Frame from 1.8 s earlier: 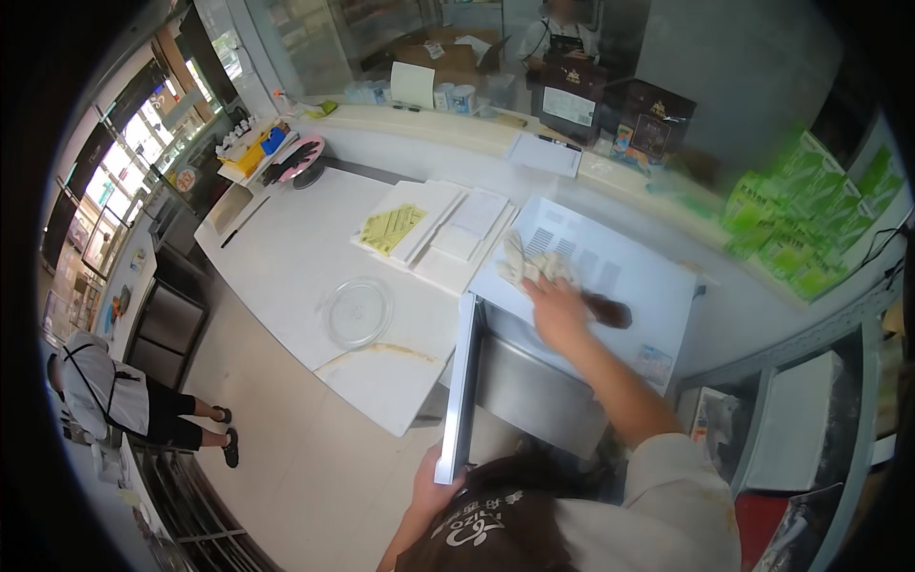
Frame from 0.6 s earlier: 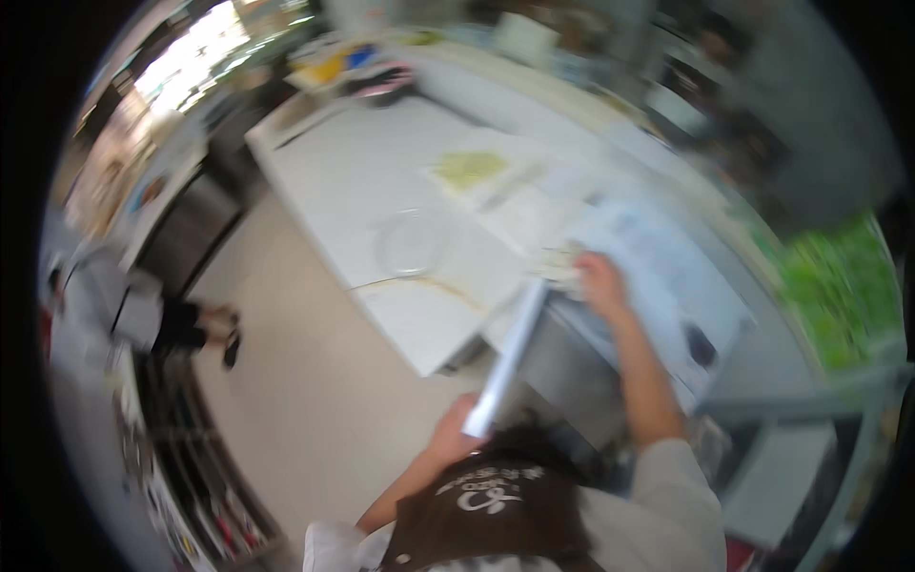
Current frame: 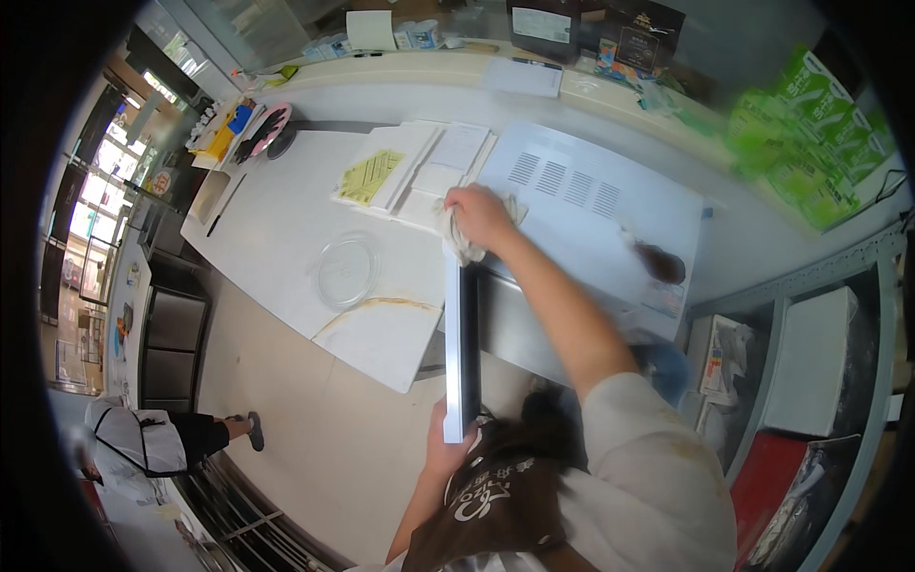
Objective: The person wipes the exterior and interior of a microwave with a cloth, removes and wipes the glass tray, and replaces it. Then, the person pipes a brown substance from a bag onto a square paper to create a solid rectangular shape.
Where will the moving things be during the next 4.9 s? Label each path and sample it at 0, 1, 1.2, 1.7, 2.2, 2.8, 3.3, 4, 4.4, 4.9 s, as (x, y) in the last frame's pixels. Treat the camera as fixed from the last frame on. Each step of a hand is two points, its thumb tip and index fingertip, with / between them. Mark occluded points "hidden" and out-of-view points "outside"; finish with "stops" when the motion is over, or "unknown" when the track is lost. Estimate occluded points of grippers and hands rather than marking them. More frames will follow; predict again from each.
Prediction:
white cloth: (466, 229) (544, 222) (555, 198) (528, 256) (525, 230) (483, 229) (611, 377) (589, 336) (438, 457) (560, 246)
small piping bag of brown filling: (656, 259) (656, 259) (656, 259) (656, 259) (656, 259) (656, 259) (656, 259) (564, 300) (375, 454) (415, 443)
left hand: (474, 428)/(456, 398) (469, 428)/(452, 399) (471, 424)/(454, 397) (470, 425)/(454, 395) (470, 425)/(453, 395) (467, 427)/(451, 400) (466, 425)/(450, 396) (462, 430)/(431, 391) (384, 430)/(396, 376) (437, 423)/(431, 420)
right hand: (460, 207)/(452, 207) (553, 203)/(553, 169) (558, 182)/(569, 162) (539, 261)/(540, 234) (531, 224)/(535, 207) (478, 234)/(473, 210) (628, 344)/(624, 329) (592, 307)/(596, 291) (447, 440)/(403, 401) (551, 269)/(534, 245)

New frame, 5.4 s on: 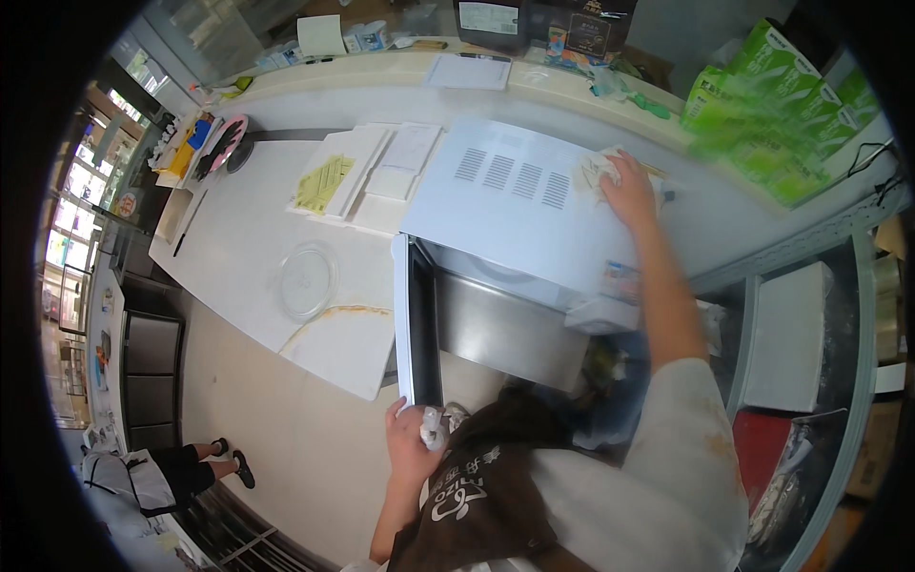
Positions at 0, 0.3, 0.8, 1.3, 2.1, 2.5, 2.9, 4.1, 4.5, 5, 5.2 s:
white cloth: (603, 176) (549, 229) (461, 266) (510, 330) (502, 353) (502, 353) (502, 353) (604, 371) (449, 329) (564, 368) (632, 385)
small piping bag of brown filling: (432, 428) (419, 429) (395, 426) (393, 422) (412, 412) (405, 414) (404, 414) (372, 416) stops
microwave door: (416, 325) (405, 326) (413, 322) (392, 327) (360, 342) (369, 337) (374, 334) (390, 328) stops
left hand: (443, 424)/(439, 417) (429, 424)/(428, 418) (411, 423)/(411, 420) (407, 419)/(404, 417) (415, 421)/(407, 407) (410, 423)/(402, 409) (410, 421)/(402, 410) (385, 415)/(384, 412) stops
right hand: (603, 178)/(606, 161) (559, 244)/(559, 227) (465, 288)/(451, 269) (519, 354)/(514, 342) (519, 269)/(527, 245) (520, 273)/(526, 248) (518, 301)/(515, 276) (603, 391)/(612, 374) (470, 353)/(455, 329) (574, 389)/(575, 374) (643, 384)/(654, 371)

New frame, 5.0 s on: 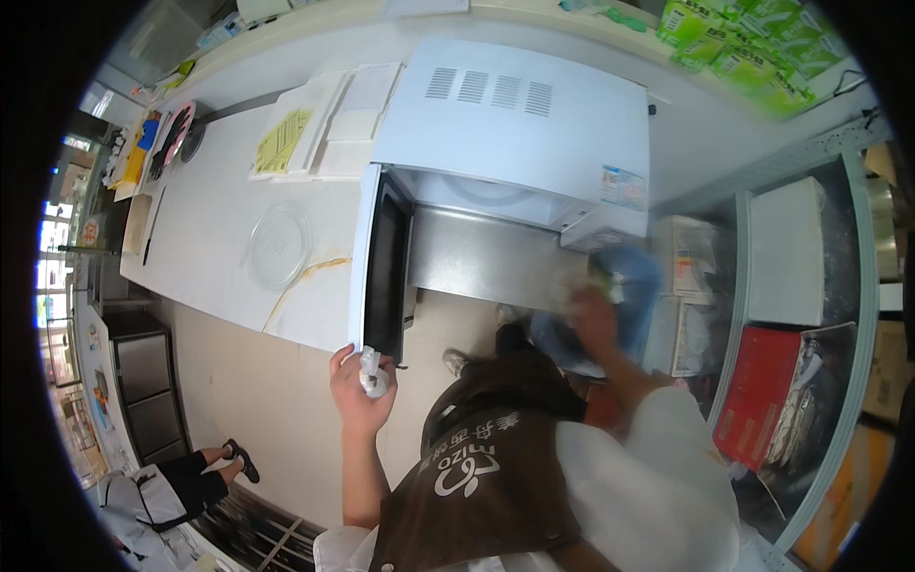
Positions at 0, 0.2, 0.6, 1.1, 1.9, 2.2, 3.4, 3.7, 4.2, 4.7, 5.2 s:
white cloth: (569, 290) (643, 302) (637, 195) (634, 301) (533, 290) (500, 290) (337, 290) (336, 297) (343, 290) stops
small piping bag of brown filling: (372, 373) (371, 370) (371, 363) (383, 368) (383, 378) (380, 375) (311, 412) (291, 400) (259, 292) (259, 287) (278, 245)
round glass tray: (279, 246) (279, 246) (279, 246) (279, 246) (279, 246) (279, 246) (279, 246) (279, 246) (279, 246) (285, 253) (299, 270)
microwave door: (380, 265) (382, 261) (384, 261) (385, 262) (396, 265) (420, 278) (465, 234) stops
left hand: (385, 366)/(385, 365) (385, 364)/(386, 364) (384, 361)/(384, 361) (395, 366)/(395, 363) (413, 374)/(410, 372) (427, 374)/(435, 370) (318, 402)/(327, 403) (297, 390)/(305, 384) (268, 286)/(272, 284) (268, 280)/(272, 285) (287, 250)/(283, 244)
right hand: (579, 315)/(577, 299) (651, 303)/(660, 289) (626, 213)/(620, 181) (638, 302)/(633, 295) (549, 309)/(535, 295) (633, 344)/(635, 338) (376, 295)/(357, 276) (348, 276)/(338, 261) (343, 238)/(344, 236) (330, 242)/(333, 245) (400, 290)/(394, 277)

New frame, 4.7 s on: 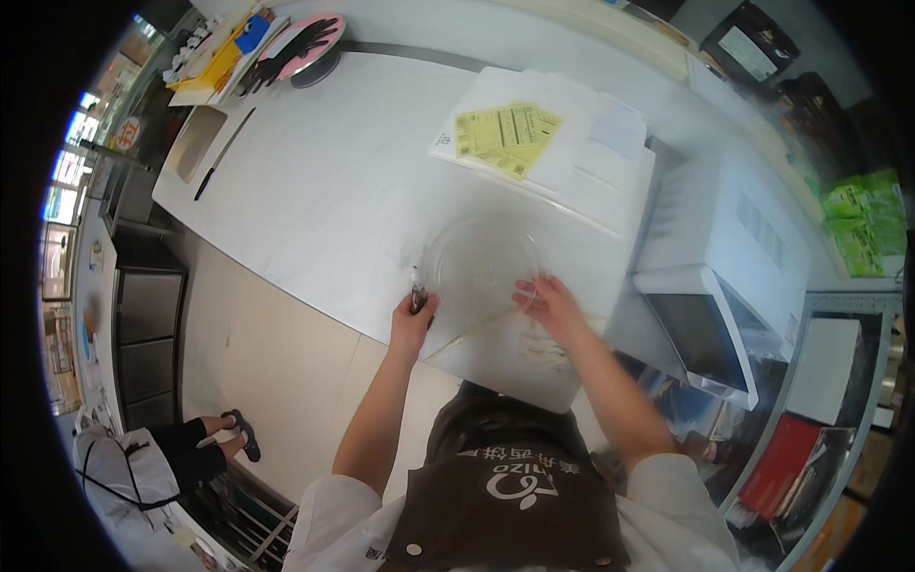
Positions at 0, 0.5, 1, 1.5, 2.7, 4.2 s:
small piping bag of brown filling: (417, 297) (441, 247) (464, 249) stops
round glass tray: (486, 275) (647, 359) (777, 419) (731, 395) (711, 255) (696, 254)
microwave door: (698, 333) (698, 333) (708, 325) (665, 357) (655, 353) (671, 359)
left hand: (436, 293)/(435, 299) (457, 259)/(443, 246) (702, 361)/(725, 341) (686, 406)/(699, 385) (627, 425)/(646, 388) (655, 442)/(660, 397)
right hand: (540, 277)/(531, 278) (690, 383)/(674, 366) (789, 431)/(783, 420) (749, 397)/(740, 391) (725, 259)/(718, 256) (706, 310)/(708, 289)

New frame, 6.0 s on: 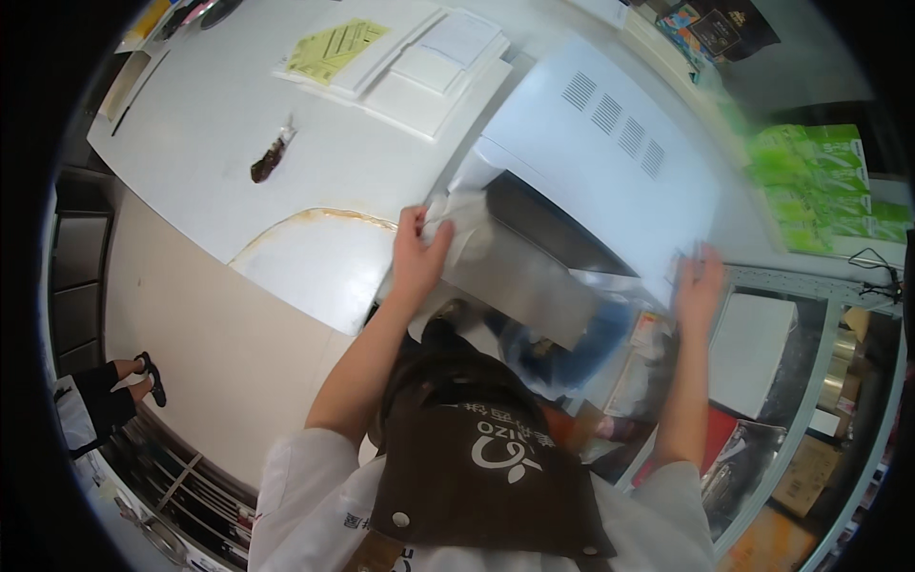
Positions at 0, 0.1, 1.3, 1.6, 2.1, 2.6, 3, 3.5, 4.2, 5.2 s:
white cloth: (460, 229) (517, 206) (469, 194) (475, 222) (590, 252) (518, 231) (586, 272) (460, 207) (449, 217) (509, 248)
left hand: (445, 226)/(428, 212) (510, 209)/(488, 195) (471, 185)/(447, 187) (467, 208)/(452, 205) (586, 261)/(579, 240) (509, 225)/(494, 210) (588, 274)/(572, 251) (461, 196)/(449, 190) (439, 198)/(430, 195) (516, 242)/(497, 238)

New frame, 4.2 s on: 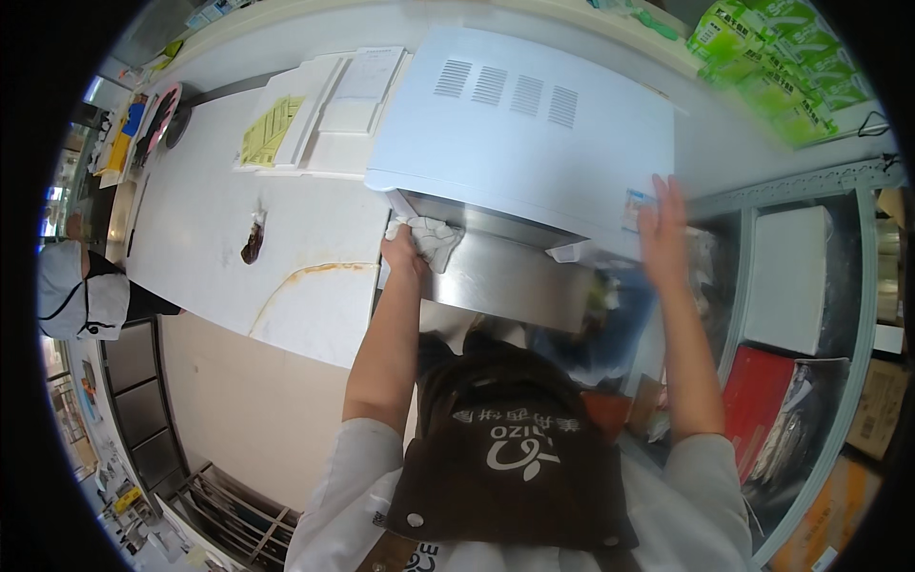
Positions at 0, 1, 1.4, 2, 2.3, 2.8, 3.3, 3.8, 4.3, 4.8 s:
white cloth: (430, 237) (498, 248) (572, 285) (559, 240) (426, 217) (560, 264) (476, 234) (471, 223) (478, 235) (567, 274)
left hand: (414, 223)/(408, 223) (503, 239)/(486, 241) (568, 250)/(562, 257) (551, 232)/(540, 215) (407, 216)/(391, 217) (560, 250)/(550, 230) (452, 221)/(441, 222) (452, 206)/(448, 208) (462, 219)/(456, 222) (550, 238)/(549, 233)

